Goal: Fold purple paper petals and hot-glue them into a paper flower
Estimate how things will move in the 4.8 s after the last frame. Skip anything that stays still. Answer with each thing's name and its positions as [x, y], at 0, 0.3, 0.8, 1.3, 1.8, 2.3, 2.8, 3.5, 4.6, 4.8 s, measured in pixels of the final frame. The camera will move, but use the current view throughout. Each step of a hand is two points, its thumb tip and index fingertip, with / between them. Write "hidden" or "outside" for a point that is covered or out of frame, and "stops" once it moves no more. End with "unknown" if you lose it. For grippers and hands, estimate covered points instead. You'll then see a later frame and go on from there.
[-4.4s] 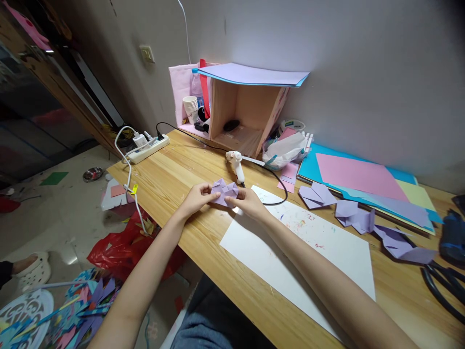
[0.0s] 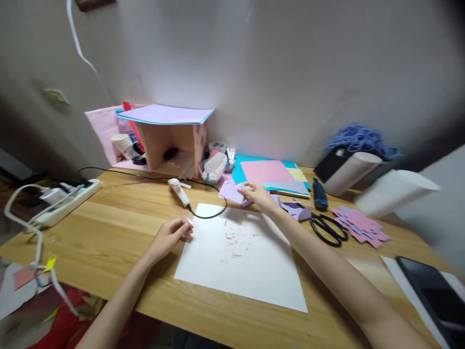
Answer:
folded purple paper petal: [234, 191] [263, 174] [262, 178] stops
folded purple paper petal: [272, 204] [272, 204] [273, 199] [218, 219] [169, 221] stops
white hot glue gun: [178, 190] [178, 190] [178, 190] [178, 190] [178, 190] [183, 189] [179, 208] stops
left hand: [190, 224]/[191, 229] [242, 208]/[243, 210] [244, 208]/[246, 209] [215, 211]/[215, 214] [163, 215]/[166, 211] [156, 217]/[157, 217] [157, 221]/[158, 223] [158, 221]/[159, 224] [156, 221]/[156, 223] [156, 220]/[155, 223]
right hand: [236, 189]/[238, 189] [274, 172]/[274, 173] [284, 190]/[283, 193] [221, 206]/[222, 207] [181, 202]/[189, 192] [184, 205]/[182, 200] [183, 221]/[180, 220] [183, 223]/[180, 222] [183, 221]/[178, 217] [183, 221]/[179, 217]

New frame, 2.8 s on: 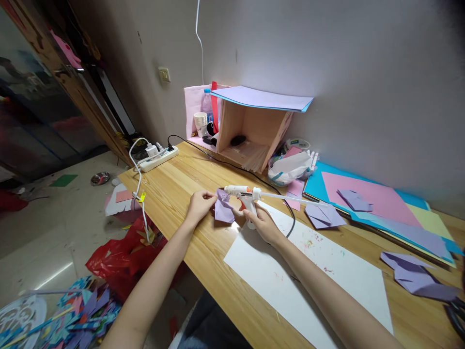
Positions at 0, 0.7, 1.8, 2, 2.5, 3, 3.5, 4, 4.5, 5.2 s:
white hot glue gun: [245, 195] [244, 196] [245, 194] [245, 193] [245, 193] [250, 176] [241, 178] stops
left hand: [217, 197]/[216, 200] [218, 198]/[217, 201] [217, 197]/[215, 199] [217, 196]/[214, 198] [216, 195]/[214, 197] [217, 193]/[215, 195] [221, 196]/[219, 194] [221, 197]/[223, 192] [225, 197]/[222, 203] [231, 205]/[229, 206]
right hand: [245, 209]/[239, 207] [244, 211]/[239, 208] [245, 209]/[238, 202] [245, 209]/[239, 203] [245, 209]/[239, 203] [246, 190]/[243, 187] [248, 192]/[250, 187] [245, 214]/[252, 210] [245, 216]/[251, 212] [243, 219]/[248, 213]

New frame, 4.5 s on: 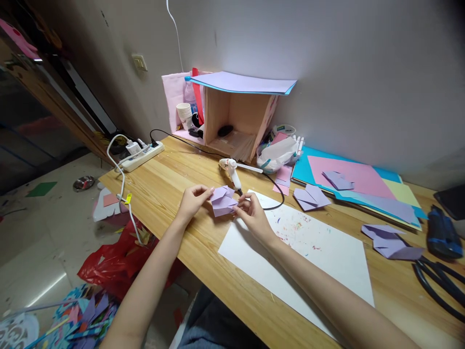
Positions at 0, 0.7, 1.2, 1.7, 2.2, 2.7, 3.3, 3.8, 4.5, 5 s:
folded purple paper petal: [223, 201] [221, 204] [222, 204] [227, 212] [230, 210] [214, 186] [206, 183] stops
white hot glue gun: [230, 170] [230, 170] [230, 170] [230, 170] [230, 170] [230, 170] [234, 168] [232, 198] stops
left hand: [214, 190]/[212, 197] [221, 198]/[220, 199] [223, 199]/[221, 200] [229, 209]/[225, 210] [228, 209]/[228, 207] [209, 187]/[207, 184] [201, 184]/[201, 183] stops
right hand: [236, 207]/[241, 202] [234, 210]/[239, 204] [234, 210]/[239, 204] [232, 210]/[230, 210] [236, 207]/[236, 209] [235, 206]/[232, 208] [233, 179]/[231, 178] [233, 209]/[232, 209] stops

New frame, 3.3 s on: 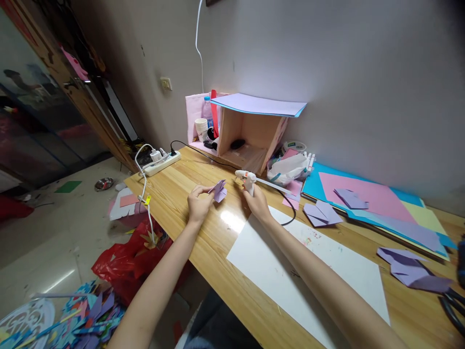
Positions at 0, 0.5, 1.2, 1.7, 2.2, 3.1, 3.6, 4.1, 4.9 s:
white hot glue gun: [246, 178] [243, 206] [241, 207] [240, 207] [240, 207] [244, 202] [241, 207] [240, 207] [245, 201]
right hand: [244, 189]/[242, 188] [244, 217]/[242, 217] [243, 218]/[243, 222] [242, 218]/[243, 220] [242, 217]/[241, 216] [244, 213]/[240, 203] [242, 218]/[241, 217] [242, 218]/[240, 218] [244, 212]/[242, 209]

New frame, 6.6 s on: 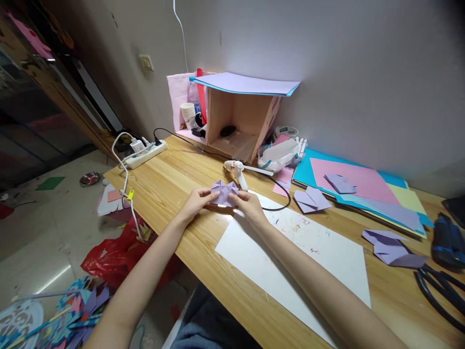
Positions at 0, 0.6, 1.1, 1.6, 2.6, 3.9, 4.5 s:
right hand: [229, 195]/[226, 198] [227, 198]/[225, 200] [227, 199]/[225, 200] [226, 201]/[224, 201] [225, 207]/[225, 202] [227, 202]/[226, 201] [228, 199]/[225, 198]

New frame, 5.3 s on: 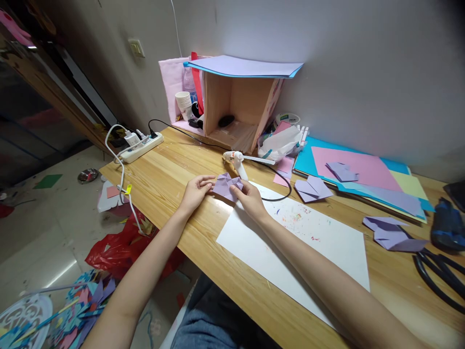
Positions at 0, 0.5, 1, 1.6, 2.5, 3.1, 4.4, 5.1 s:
left hand: [216, 184]/[215, 178] [219, 186]/[215, 178] [211, 178]/[204, 172] [221, 187]/[218, 177] [177, 168]/[173, 171] [220, 184]/[220, 186] [208, 177]/[210, 177] [225, 193]/[225, 190]

